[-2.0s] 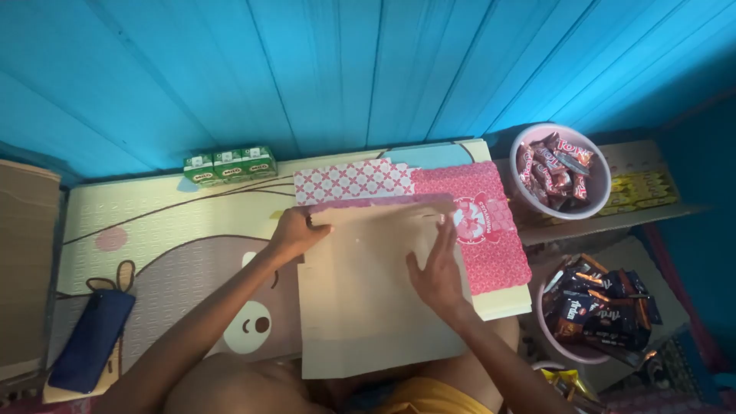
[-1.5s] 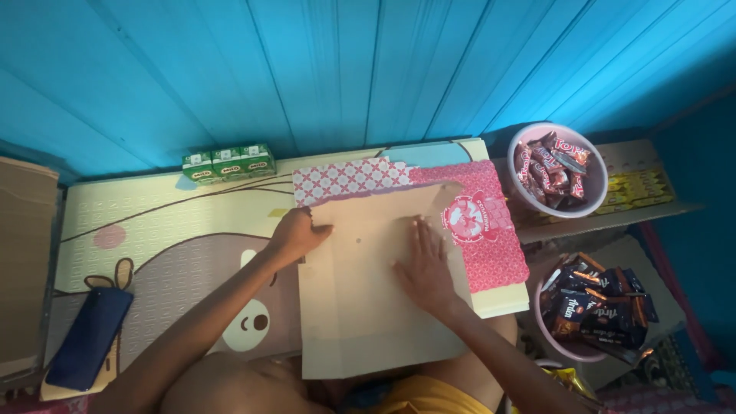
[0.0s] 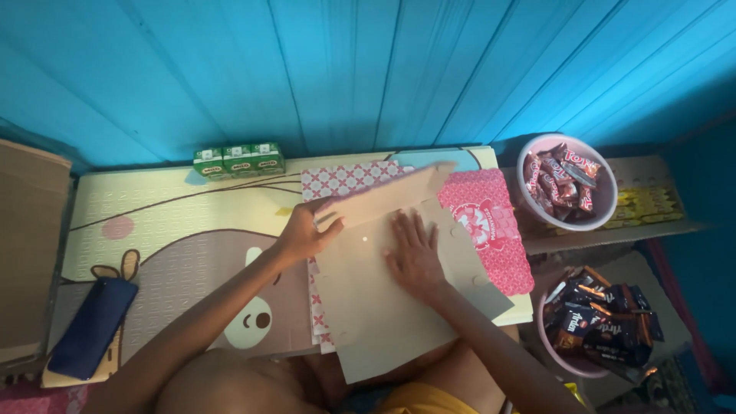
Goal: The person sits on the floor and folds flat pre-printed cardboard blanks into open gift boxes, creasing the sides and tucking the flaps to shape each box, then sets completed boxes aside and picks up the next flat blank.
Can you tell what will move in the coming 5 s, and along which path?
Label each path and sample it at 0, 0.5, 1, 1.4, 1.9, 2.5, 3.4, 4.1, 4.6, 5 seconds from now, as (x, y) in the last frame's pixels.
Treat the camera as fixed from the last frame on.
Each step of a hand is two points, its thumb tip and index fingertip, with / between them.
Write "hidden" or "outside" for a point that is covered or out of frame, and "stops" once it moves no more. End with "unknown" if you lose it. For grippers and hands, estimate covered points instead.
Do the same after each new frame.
left hand: (342, 222)/(348, 211) (344, 220)/(354, 204) (348, 241)/(360, 225) (347, 229)/(364, 215) (336, 245)/(359, 211) (330, 238)/(323, 234) (334, 242)/(348, 228) (354, 246)/(358, 218) (363, 246)/(370, 217) (392, 268)/(392, 221)
right hand: (385, 254)/(391, 219) (389, 246)/(409, 211) (388, 246)/(411, 227) (385, 251)/(390, 225) (378, 257)/(385, 228) (356, 270)/(357, 237) (360, 273)/(356, 249) (358, 270)/(355, 245) (376, 258)/(382, 235) (399, 265)/(389, 260)

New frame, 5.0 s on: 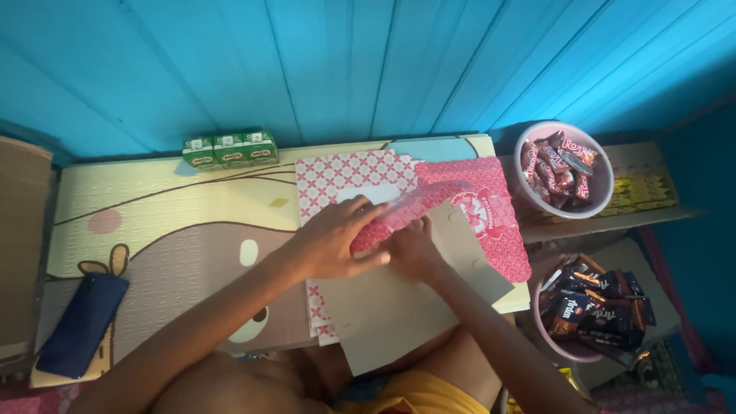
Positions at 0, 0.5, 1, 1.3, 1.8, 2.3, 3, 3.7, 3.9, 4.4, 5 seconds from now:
pink printed cardboard box blank: (403, 270) (401, 269) (397, 257) (400, 268) (399, 264) (401, 268) (401, 263) (404, 261) (399, 260) stops
left hand: (388, 261)/(386, 212) (394, 261)/(391, 219) (391, 274)/(403, 227) (386, 248)/(393, 198) (367, 219)/(374, 186) (367, 215)/(375, 197) (342, 228)/(368, 185) (343, 221)/(365, 178) (352, 234)/(375, 199) (362, 266)/(384, 219) (377, 259)/(389, 224)
right hand: (393, 256)/(383, 251) (407, 233)/(414, 209) (399, 237)/(408, 223) (400, 231)/(408, 213) (393, 224)/(403, 196) (389, 230)/(383, 208) (382, 235)/(375, 211) (357, 244)/(349, 225) (359, 252)/(351, 226) (369, 253)/(367, 227) (401, 263)/(402, 239)

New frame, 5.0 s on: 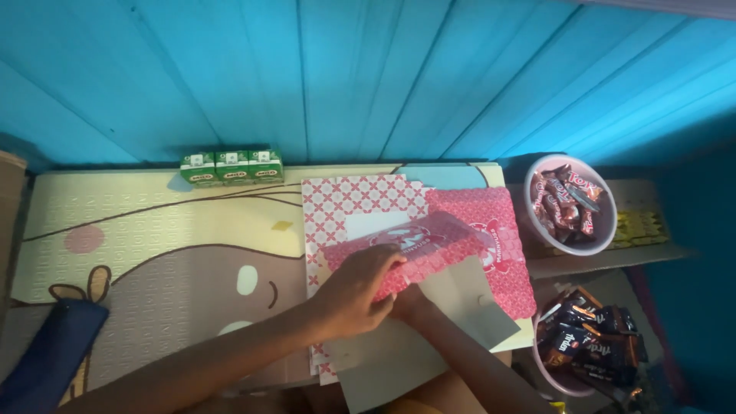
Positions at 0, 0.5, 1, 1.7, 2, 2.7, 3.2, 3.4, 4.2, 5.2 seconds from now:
pink printed cardboard box blank: (405, 287) (410, 288) (419, 312) (404, 316) (403, 315) (407, 305) (413, 298) (415, 291) (418, 285) (440, 274)
left hand: (389, 296)/(404, 261) (414, 330)/(414, 304) (403, 270)/(403, 241) (400, 240)/(387, 270) (401, 244)/(387, 271) (398, 246)/(398, 228) (397, 247)/(395, 235) (386, 257)/(396, 241) (392, 252)/(396, 244) (383, 258)/(389, 256)
right hand: (405, 293)/(406, 267) (455, 317)/(446, 307) (452, 315)/(450, 300) (441, 320)/(440, 298) (444, 316)/(439, 292) (448, 303)/(436, 294) (456, 296)/(443, 284) (457, 293)/(446, 280) (463, 285)/(452, 277) (482, 279)/(469, 265)

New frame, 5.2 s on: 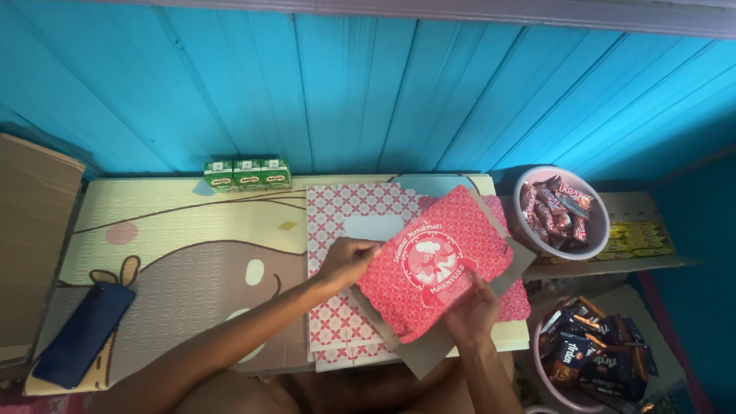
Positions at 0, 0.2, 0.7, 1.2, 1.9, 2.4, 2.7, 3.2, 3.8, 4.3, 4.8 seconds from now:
pink printed cardboard box blank: (434, 270) (434, 271) (436, 269) (431, 267) (418, 262) (420, 267) (417, 272) (418, 280) (404, 281) (400, 292) (403, 296)
left hand: (379, 254)/(386, 254) (380, 247)/(370, 268) (378, 252)/(375, 249) (379, 241)/(370, 224) (355, 226)/(350, 192) (368, 235)/(368, 206) (376, 242)/(374, 210) (384, 307)/(405, 289) (349, 248)/(343, 206) (339, 254)/(335, 252) (339, 263)/(342, 252)
right hand: (474, 276)/(462, 262) (474, 277)/(463, 263) (473, 274)/(464, 259) (477, 270)/(467, 265) (390, 251)/(394, 215) (401, 223)/(416, 197) (398, 232)/(417, 208) (398, 240)/(419, 223) (400, 238)/(419, 215) (389, 267)/(398, 236) (389, 264)/(403, 233)

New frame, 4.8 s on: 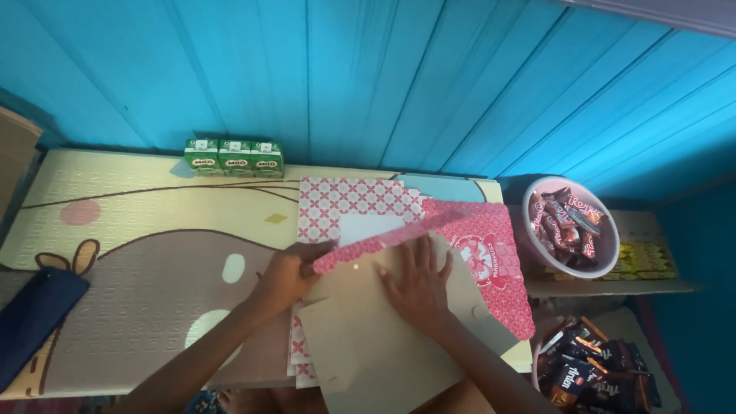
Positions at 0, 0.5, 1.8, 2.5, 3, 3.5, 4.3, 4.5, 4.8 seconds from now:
pink printed cardboard box blank: (393, 305) (376, 291) (352, 304) (357, 278) (358, 277) (367, 267) (341, 265) stops
left hand: (328, 265)/(331, 253) (303, 240)/(293, 252) (309, 246)/(307, 233) (307, 243)/(293, 249) (310, 230)/(301, 232) (307, 221)/(290, 231) (297, 245)/(275, 207) stops
right hand: (381, 269)/(398, 238) (429, 237)/(456, 203) (426, 240)/(413, 240) (408, 250)/(414, 243) (420, 248)/(435, 252) (410, 226)/(433, 230) (363, 243)/(383, 205) (312, 317)/(317, 271) (306, 324)/(307, 279)

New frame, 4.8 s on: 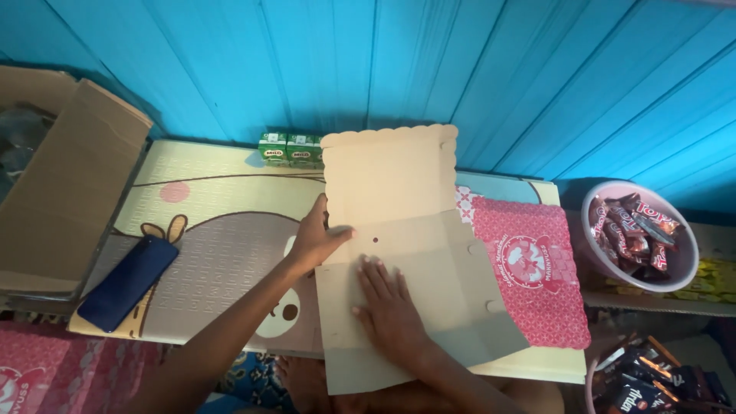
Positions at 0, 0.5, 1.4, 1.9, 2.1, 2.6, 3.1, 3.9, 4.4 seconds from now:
pink printed cardboard box blank: (398, 260) (410, 285) (415, 278) (415, 278) (411, 287) (405, 279) (410, 290) (418, 287) (404, 269)
left hand: (351, 236)/(337, 204) (357, 251)/(355, 238) (363, 241)/(358, 237) (364, 245)/(361, 239) (360, 243)/(364, 229) (356, 237)/(342, 226) (362, 251)/(359, 254) (371, 267)/(370, 237) (361, 222)/(352, 228)
right hand: (358, 312)/(362, 269) (358, 311)/(364, 270) (379, 302)/(388, 260) (379, 302)/(387, 258) (389, 301)/(390, 258) (419, 272)/(440, 251) (419, 270)/(438, 244) (421, 276)/(439, 275) (444, 263)/(463, 244)

